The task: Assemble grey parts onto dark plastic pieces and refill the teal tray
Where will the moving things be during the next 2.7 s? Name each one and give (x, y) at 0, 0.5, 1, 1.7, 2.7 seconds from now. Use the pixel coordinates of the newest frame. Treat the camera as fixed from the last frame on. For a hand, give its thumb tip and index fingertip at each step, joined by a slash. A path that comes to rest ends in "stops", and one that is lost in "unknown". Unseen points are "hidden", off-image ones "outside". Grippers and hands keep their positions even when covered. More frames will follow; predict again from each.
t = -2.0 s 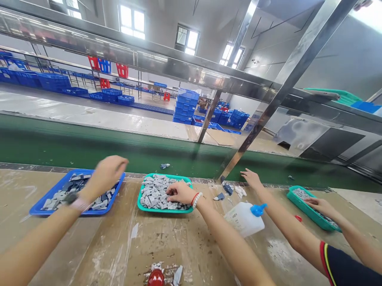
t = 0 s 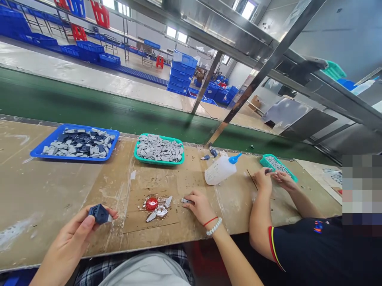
dark blue plastic piece: (99, 214) (119, 214) (145, 207) (129, 207) (142, 220)
small grey plastic part: (184, 200) (162, 213) (169, 200) (137, 211) (147, 217)
left hand: (90, 215)/(108, 212) (123, 214)/(126, 215) (148, 209)/(153, 204) (132, 199)/(134, 197) (154, 219)/(151, 220)
right hand: (184, 202)/(184, 199) (165, 219)/(162, 217) (173, 207)/(170, 205) (146, 220)/(145, 203) (156, 235)/(152, 240)

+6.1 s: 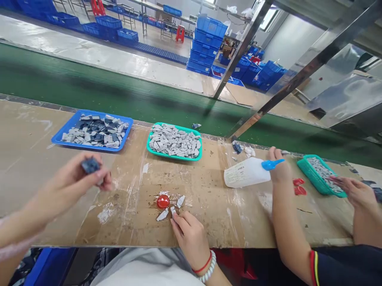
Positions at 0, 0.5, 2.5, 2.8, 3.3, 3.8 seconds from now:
dark blue plastic piece: (91, 165) (147, 212) hidden hidden hidden hidden
small grey plastic part: (173, 211) (181, 206) hidden hidden hidden hidden
dark blue plastic piece: hidden hidden (147, 113) (139, 117) (114, 130) (149, 211)
small grey plastic part: hidden hidden (175, 135) (191, 174) (171, 211) (179, 208)
left hand: (109, 169)/(106, 167) (156, 218)/(156, 213) (124, 120)/(127, 112) (147, 120)/(149, 117) (122, 137)/(115, 124) (156, 217)/(159, 214)
right hand: (175, 221)/(169, 219) (187, 215)/(183, 211) (175, 137)/(174, 132) (193, 178)/(189, 168) (175, 220)/(168, 214) (183, 215)/(177, 209)

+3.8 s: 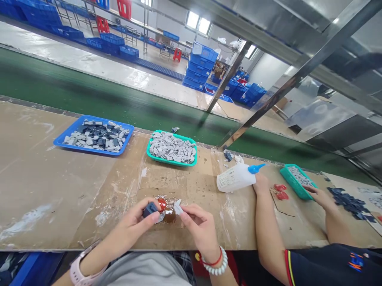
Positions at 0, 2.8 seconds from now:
left hand: (157, 214)/(159, 212) (89, 193)/(101, 189)

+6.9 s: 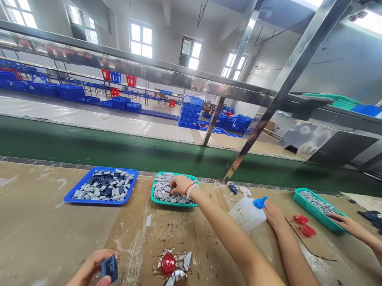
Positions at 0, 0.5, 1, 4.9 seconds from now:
right hand: (169, 189)/(172, 188) (167, 184)/(169, 183) (184, 205)/(184, 200) unknown

